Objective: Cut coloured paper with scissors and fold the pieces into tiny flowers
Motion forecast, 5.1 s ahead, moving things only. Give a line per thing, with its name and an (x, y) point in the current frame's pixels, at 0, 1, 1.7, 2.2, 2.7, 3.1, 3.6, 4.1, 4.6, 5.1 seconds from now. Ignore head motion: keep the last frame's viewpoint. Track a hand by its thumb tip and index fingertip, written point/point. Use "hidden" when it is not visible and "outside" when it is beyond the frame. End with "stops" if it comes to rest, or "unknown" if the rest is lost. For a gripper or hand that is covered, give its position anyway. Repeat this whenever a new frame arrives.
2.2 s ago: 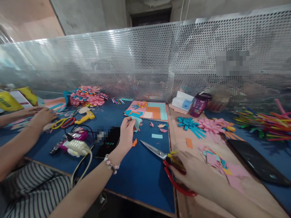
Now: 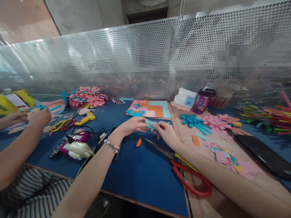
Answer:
right hand: (154, 124)/(155, 130) (155, 124)/(155, 127) (156, 123)/(156, 123) (156, 123)/(156, 124) (156, 123)/(156, 124) (156, 123)/(156, 124) (156, 122)/(156, 125) (156, 123)/(157, 124) (154, 124)/(154, 129) (153, 125)/(152, 130)

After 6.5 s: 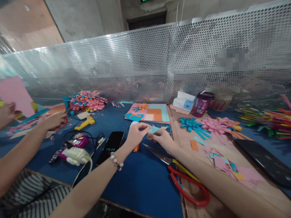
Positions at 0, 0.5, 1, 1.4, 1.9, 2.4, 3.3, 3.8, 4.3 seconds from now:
right hand: (148, 134)/(148, 138) (148, 134)/(148, 138) (148, 134)/(148, 138) (147, 134)/(147, 137) (147, 135)/(148, 139) (152, 129)/(151, 133) (156, 126)/(155, 128) (159, 124)/(157, 128) (153, 128)/(154, 131)

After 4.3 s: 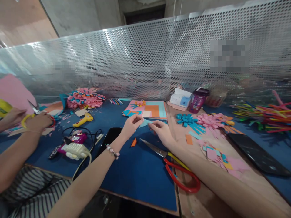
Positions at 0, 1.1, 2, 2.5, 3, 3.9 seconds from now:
scissors with red and yellow handles: (166, 157) (167, 156) (170, 136) (177, 127) (174, 139) (172, 145)
folded light blue paper: (145, 123) (145, 125) (143, 123) (147, 125) (151, 127) (153, 130)
left hand: (144, 120)/(144, 121) (146, 126)/(147, 120) (143, 121)/(143, 119) (147, 123)/(146, 123) (150, 123)/(149, 125) (152, 125)/(150, 128)
right hand: (149, 123)/(151, 126) (175, 165)/(180, 162) (179, 150)/(176, 146) (178, 142)/(179, 146) (177, 150)/(178, 152) (178, 158)/(177, 157)

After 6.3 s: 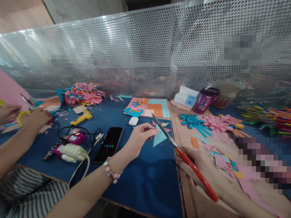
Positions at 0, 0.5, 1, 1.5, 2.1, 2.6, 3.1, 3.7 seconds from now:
scissors with red and yellow handles: (178, 150) (171, 147) (171, 151) stops
folded light blue paper: (159, 137) (154, 126) (161, 135) (162, 140) (162, 138) stops
left hand: (158, 130)/(155, 133) (153, 123)/(151, 124) (160, 133)/(159, 133) (164, 134)/(163, 139) (165, 137)/(164, 138) (161, 137)/(162, 137) (161, 137)/(162, 135) (162, 137)/(161, 134)
right hand: (178, 159)/(180, 161) (175, 156)/(176, 146) (167, 138)/(165, 139) (166, 140)/(168, 143) (166, 140)/(168, 144) (170, 135)/(170, 139) (169, 137)/(165, 133) (169, 137)/(165, 135)

